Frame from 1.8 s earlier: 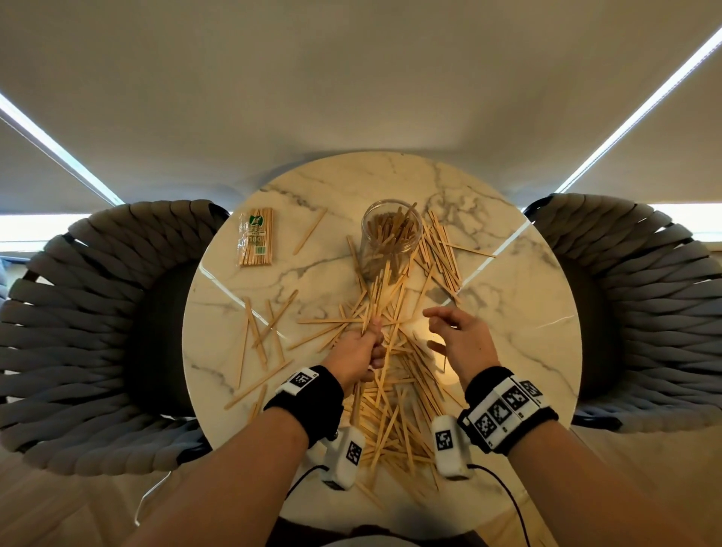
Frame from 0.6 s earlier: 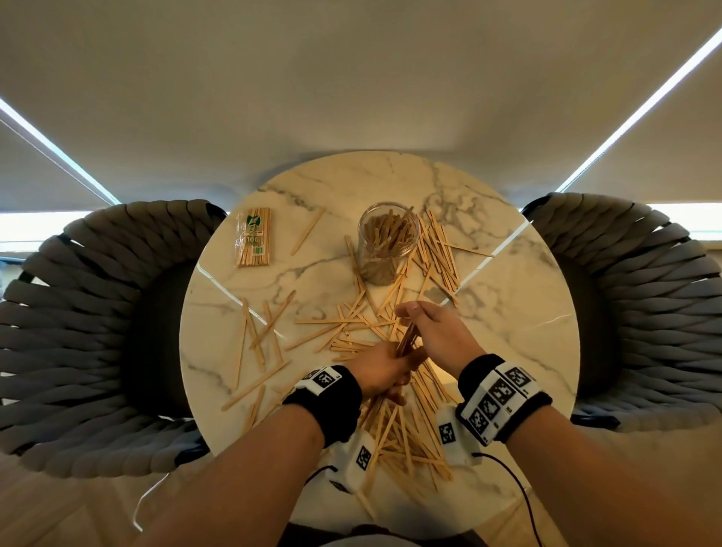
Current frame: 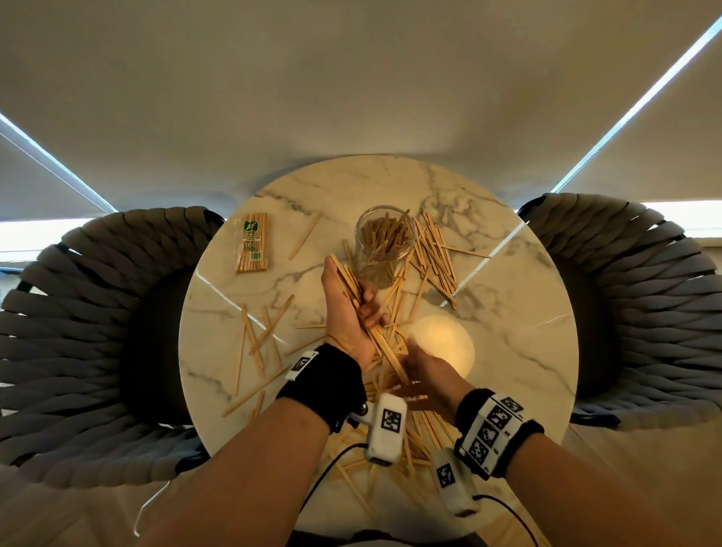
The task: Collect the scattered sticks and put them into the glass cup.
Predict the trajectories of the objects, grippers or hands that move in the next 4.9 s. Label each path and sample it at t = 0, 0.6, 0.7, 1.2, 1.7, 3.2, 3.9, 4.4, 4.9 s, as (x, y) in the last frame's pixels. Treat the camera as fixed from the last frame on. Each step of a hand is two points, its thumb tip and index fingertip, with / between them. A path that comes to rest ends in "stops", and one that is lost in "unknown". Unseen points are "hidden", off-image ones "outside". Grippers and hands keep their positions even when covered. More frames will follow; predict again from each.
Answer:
bundle of wooden sticks: (370, 321) (378, 315) (379, 315) (382, 320) (376, 330) (390, 315) (390, 228) hidden hidden
left hand: (328, 260)/(368, 301) (334, 269)/(385, 289) (338, 267)/(384, 289) (345, 268)/(378, 272) (319, 256)/(354, 274) (351, 252)/(381, 292) (401, 216)/(401, 230) unknown
right hand: (411, 339)/(387, 375) (399, 329)/(397, 361) (401, 336)/(393, 349) (406, 337)/(402, 365) (420, 326)/(401, 350) (419, 313)/(395, 353) (489, 371)/(476, 400) unknown

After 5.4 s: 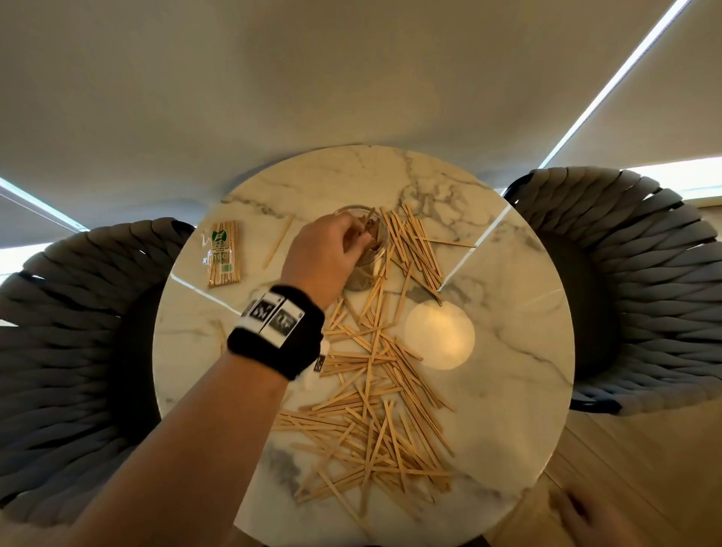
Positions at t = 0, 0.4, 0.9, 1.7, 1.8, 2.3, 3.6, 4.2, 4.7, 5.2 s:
bundle of wooden sticks: hidden hidden hidden (395, 349) (369, 348) (345, 356) (359, 370) (331, 378) (327, 345) (331, 339)

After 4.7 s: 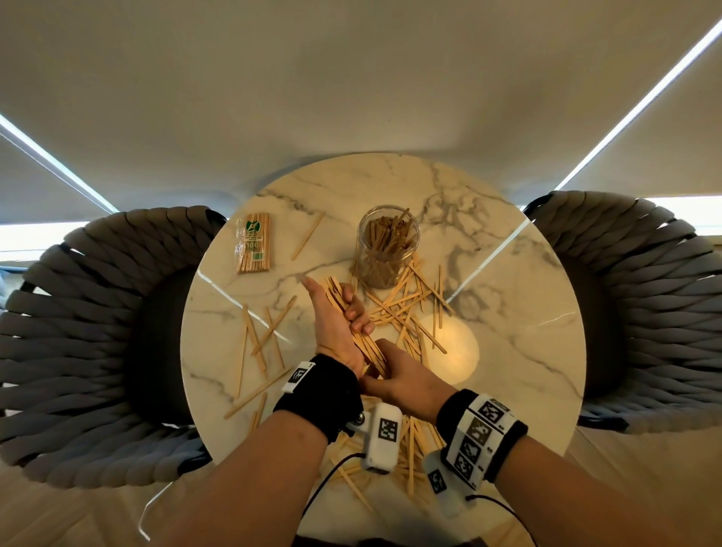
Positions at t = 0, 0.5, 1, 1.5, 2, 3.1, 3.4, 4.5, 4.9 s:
bundle of wooden sticks: (358, 329) (361, 325) (373, 337) (372, 313) (406, 323) (415, 302) (424, 311) hidden hidden
left hand: (313, 276)/(353, 296) (325, 280)/(356, 294) (352, 297)/(366, 292) (327, 256)/(353, 283) (369, 265)/(401, 283) (441, 302)/(439, 304) (439, 307)/(436, 305) unknown
right hand: (353, 380)/(368, 369) (375, 342)/(376, 365) (375, 350)/(384, 374) (417, 323)/(389, 359) (413, 324)/(404, 347) (432, 300)/(430, 343) (442, 312)/(432, 348) unknown

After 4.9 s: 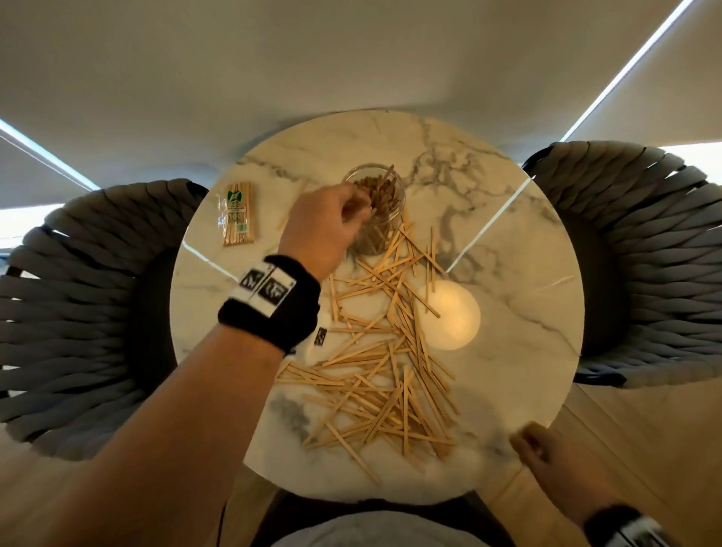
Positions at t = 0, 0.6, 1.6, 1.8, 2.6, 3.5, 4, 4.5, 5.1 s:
bundle of wooden sticks: hidden (357, 381) (388, 331) (370, 334) (348, 325) (345, 333) (370, 357) (365, 357) (371, 308)

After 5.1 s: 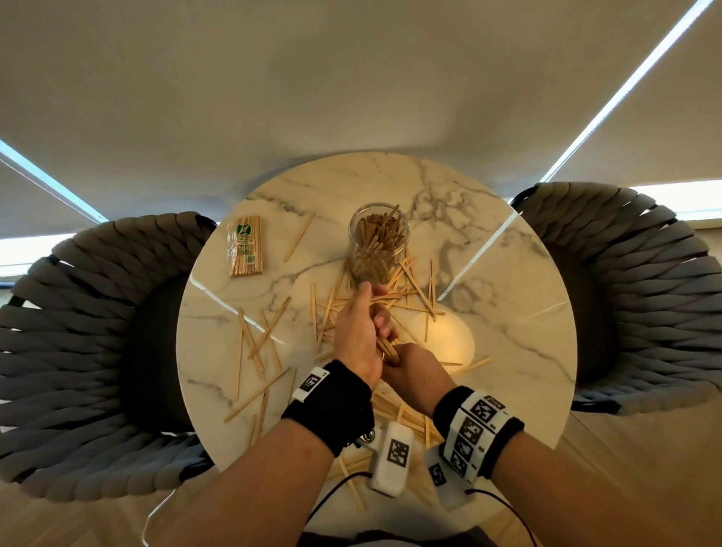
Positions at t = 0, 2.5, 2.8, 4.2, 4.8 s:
bundle of wooden sticks: hidden hidden hidden (362, 342) (379, 332)

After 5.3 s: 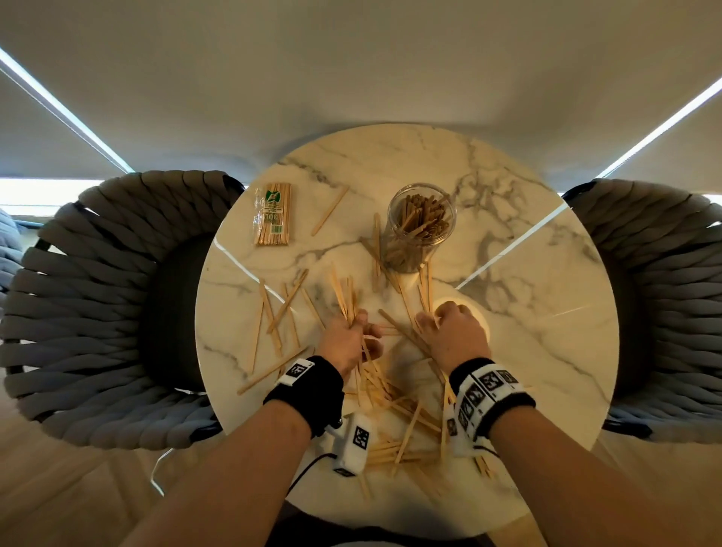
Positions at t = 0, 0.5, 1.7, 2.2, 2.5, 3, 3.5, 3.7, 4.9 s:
bundle of wooden sticks: (352, 327) (359, 328) (407, 389) (403, 325) (402, 326) (380, 312) (420, 323) (423, 322) (443, 239)
left hand: (358, 314)/(365, 320) (364, 312)/(375, 332) (448, 366)/(441, 375) (382, 270)/(405, 294) (378, 272)/(399, 292) (331, 250)/(353, 264) (397, 276)/(407, 275) (395, 257)/(415, 266) (460, 233)/(456, 237)
right hand: (420, 317)/(436, 318) (422, 333)/(425, 329) (417, 318)/(402, 344) (394, 368)/(404, 372) (401, 362)/(409, 374) (446, 329)/(421, 352) (443, 314)/(428, 350) (440, 313)/(444, 359) (508, 333)/(476, 361)

